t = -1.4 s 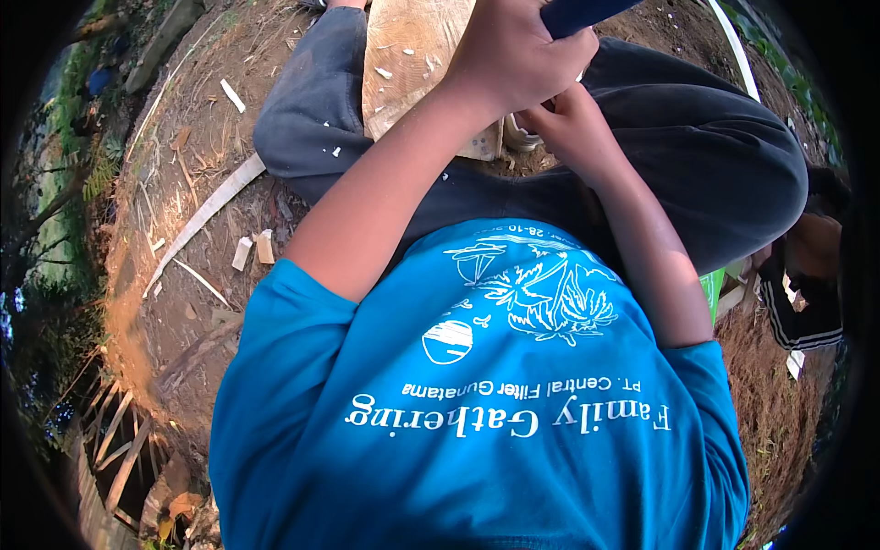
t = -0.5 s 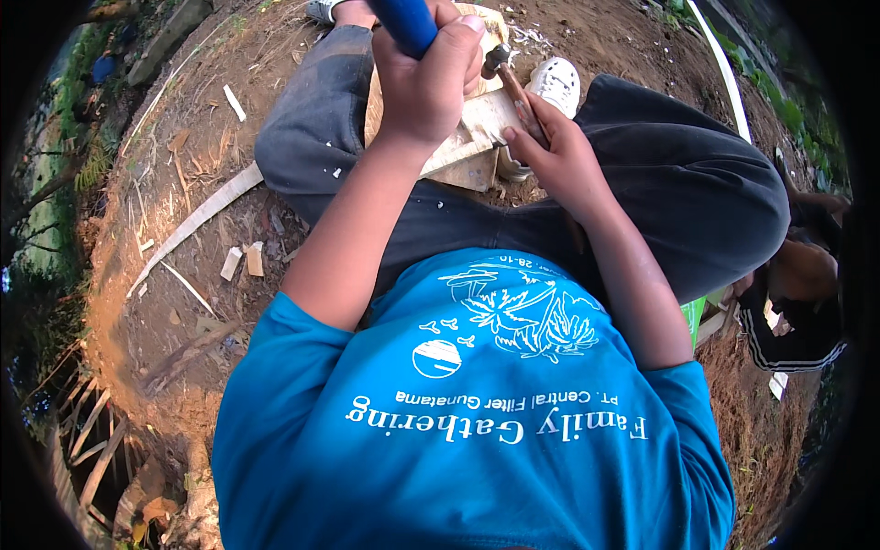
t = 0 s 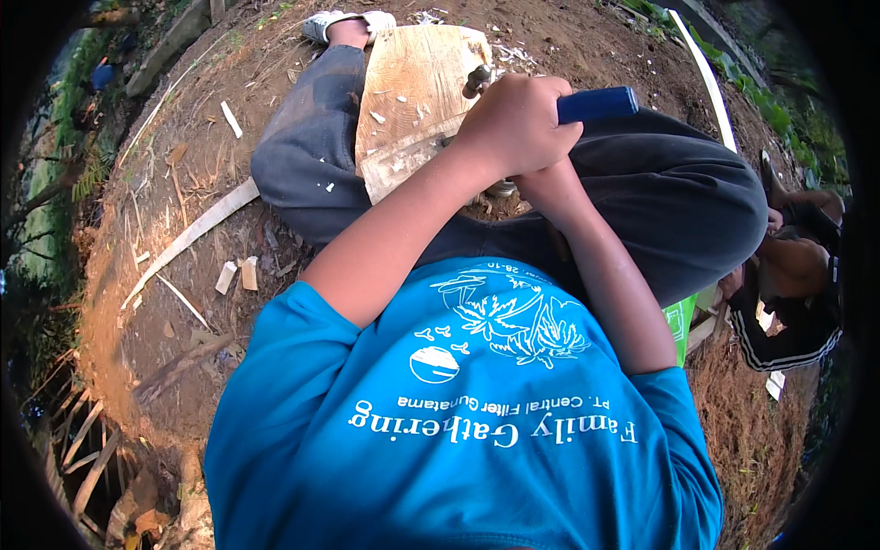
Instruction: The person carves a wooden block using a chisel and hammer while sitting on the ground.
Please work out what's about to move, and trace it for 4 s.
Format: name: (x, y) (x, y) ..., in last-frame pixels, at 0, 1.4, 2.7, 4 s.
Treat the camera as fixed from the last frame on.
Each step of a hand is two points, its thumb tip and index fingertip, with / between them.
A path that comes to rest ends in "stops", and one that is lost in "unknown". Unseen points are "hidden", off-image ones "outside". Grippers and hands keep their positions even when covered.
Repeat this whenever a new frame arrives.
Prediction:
blue-handled chisel: (564, 109) (531, 79) (342, 101) (462, 73)
wooden-handled hammer: (480, 80) (527, 155) (519, 149) (517, 143)
small notched wooden block: (413, 162) (394, 159) (444, 149) (450, 160)
left hand: (572, 121)/(560, 110) (560, 91)/(543, 88) (375, 69)/(369, 101) (503, 68)/(487, 84)

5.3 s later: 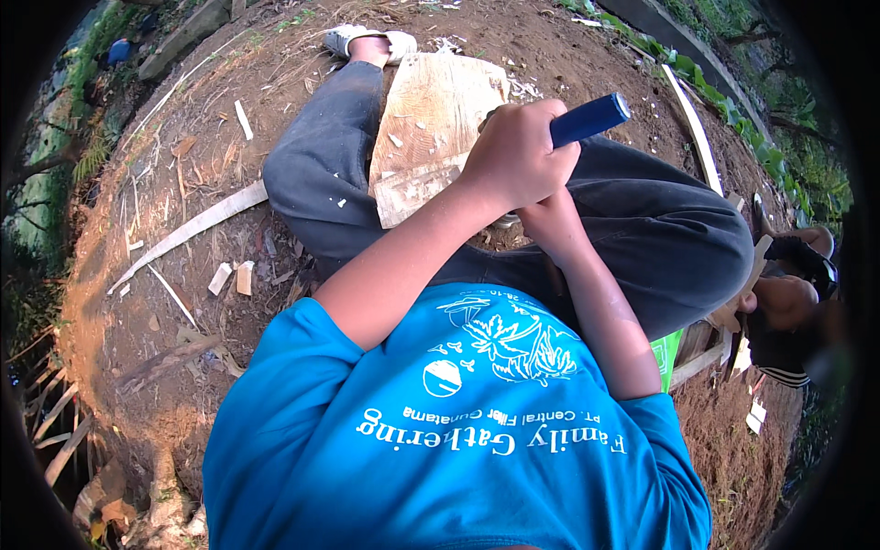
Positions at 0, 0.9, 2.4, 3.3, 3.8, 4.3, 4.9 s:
blue-handled chisel: (558, 132) (319, 135) (402, 92) (513, 113) (393, 82) (398, 115) (522, 111)
small notched wooden block: (419, 190) (441, 184) (449, 179) (398, 188) (448, 181) (454, 178) (398, 186)
left hand: (567, 138)/(557, 140) (332, 94)/(344, 137) (454, 69)/(422, 112) (541, 124)/(529, 134) (443, 59)/(416, 101) (438, 89)/(421, 125) (551, 125)/(532, 133)

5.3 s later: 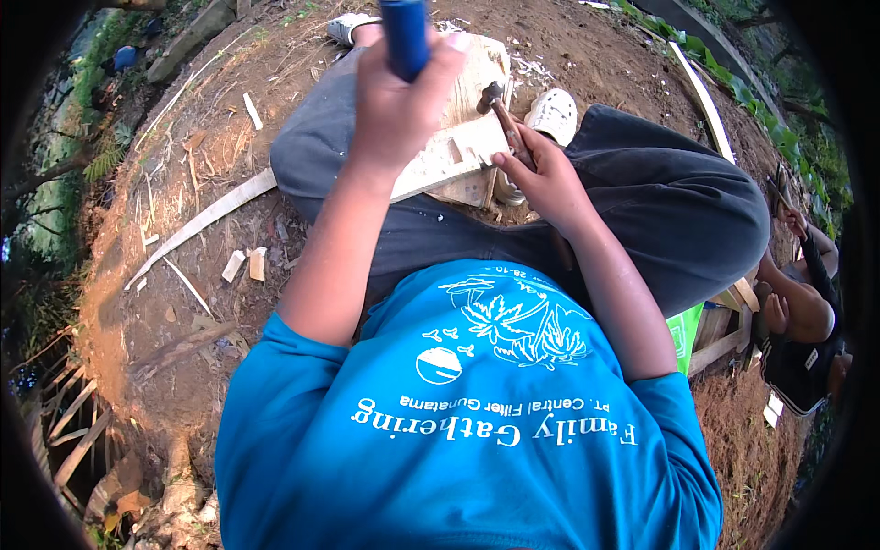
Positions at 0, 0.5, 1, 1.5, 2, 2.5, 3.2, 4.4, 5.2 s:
blue-handled chisel: (410, 66) (292, 149) (310, 140) (321, 144) (318, 148) (324, 168) (335, 235) (316, 162) (318, 183)
left hand: (458, 51)/(442, 77) (271, 125)/(254, 113) (329, 113)/(309, 104) (346, 121)/(326, 114) (341, 121)/(328, 123) (346, 141)/(322, 135) (363, 211)/(335, 204) (326, 144)/(336, 148) (262, 177)/(282, 184)

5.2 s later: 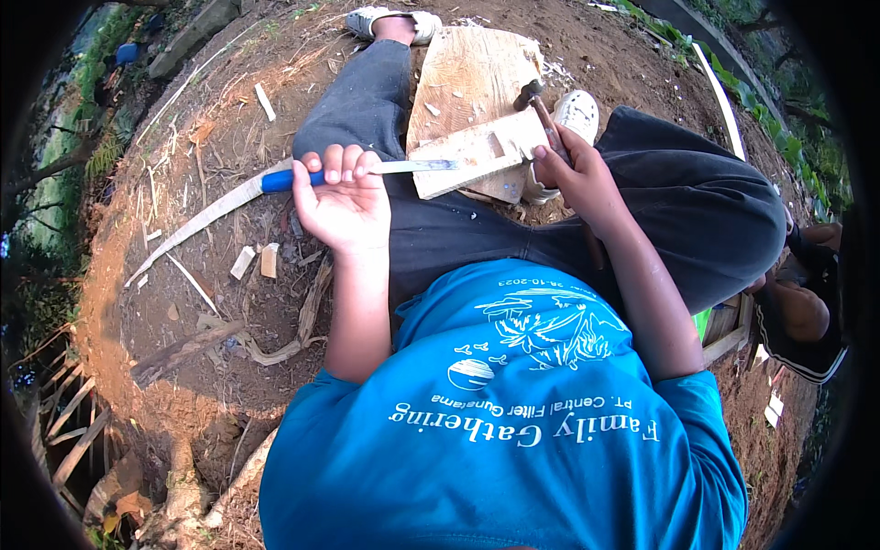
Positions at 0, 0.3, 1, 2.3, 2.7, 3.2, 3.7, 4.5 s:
blue-handled chisel: (355, 172) (342, 154) (347, 160) (345, 172) (380, 177) (348, 162) (324, 96) (509, 72)
small notched wooden block: (478, 153) (478, 153) (477, 153) (477, 157) (477, 154) (479, 155) (477, 155) (425, 165)
left hand: (293, 162)/(315, 170) (323, 126)/(341, 135) (364, 141)/(363, 145) (308, 161)/(333, 159) (324, 166)/(348, 178) (335, 144)/(365, 152) (265, 89)/(299, 84) (540, 56)/(532, 61)

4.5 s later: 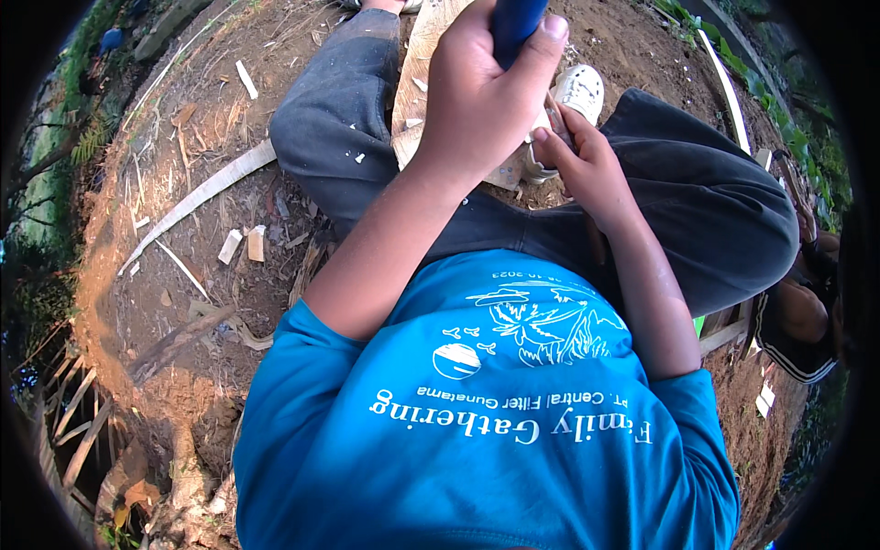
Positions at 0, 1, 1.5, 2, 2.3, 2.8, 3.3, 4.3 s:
blue-handled chisel: (509, 48) (416, 74) (384, 70) (427, 80) (378, 39) (367, 93) (366, 106) (412, 61)
small notched wooden block: (413, 147) (493, 129) (499, 127) (498, 129) stops
left hand: (548, 31)/(538, 36) (387, 39)/(390, 11) (416, 68)/(368, 26) (469, 77)/(469, 77) (252, 13)/(343, 34) (309, 54)/(356, 87) (317, 58)/(351, 93) (428, 33)/(413, 20)

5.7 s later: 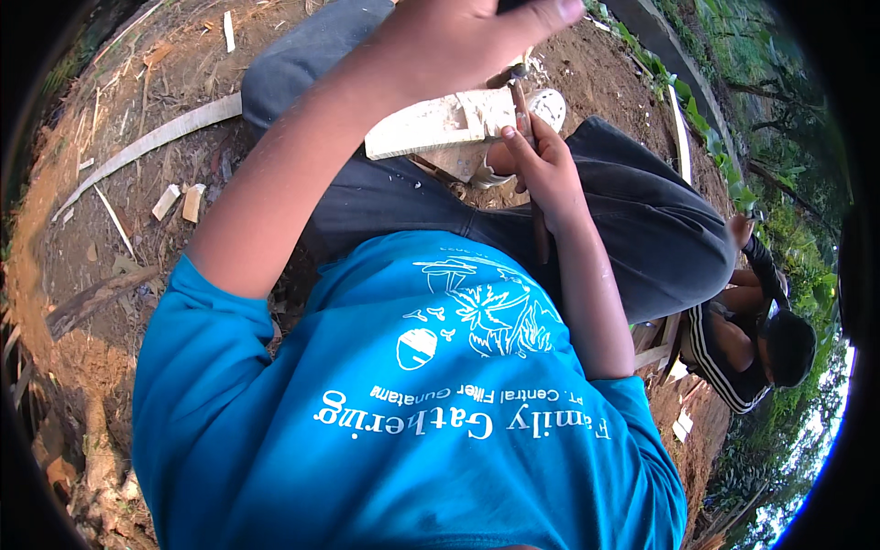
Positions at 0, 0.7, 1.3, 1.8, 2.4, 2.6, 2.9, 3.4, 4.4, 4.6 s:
blue-handled chisel: (512, 5) (432, 16) (549, 105) (627, 108) (497, 144) (501, 143) (504, 145) (600, 171) (553, 138) (542, 146)
wooden-handled hammer: (529, 148) (516, 101) (504, 65) stops
small notched wooden block: (443, 122) (453, 109) (434, 119) (455, 94) (510, 80) (508, 88) (484, 84) (456, 122) stops
left hand: (556, 4)/outside (466, 38)/outside (412, 144)/(398, 60) (450, 119)/(479, 48) (456, 108)/(534, 22) (455, 111)/(533, 35) (443, 105)/(513, 35) (406, 145)/(405, 78) (443, 156)/(441, 97) (446, 156)/(435, 89)
right hand: (506, 125)/(503, 130) (482, 46)/(478, 34) (598, 115)/(590, 88) (669, 158)/(651, 135) (495, 197)/(490, 156) (512, 188)/(504, 151) (494, 198)/(486, 161) (618, 217)/(610, 160) (597, 161)/(558, 138) (589, 168)/(554, 143)

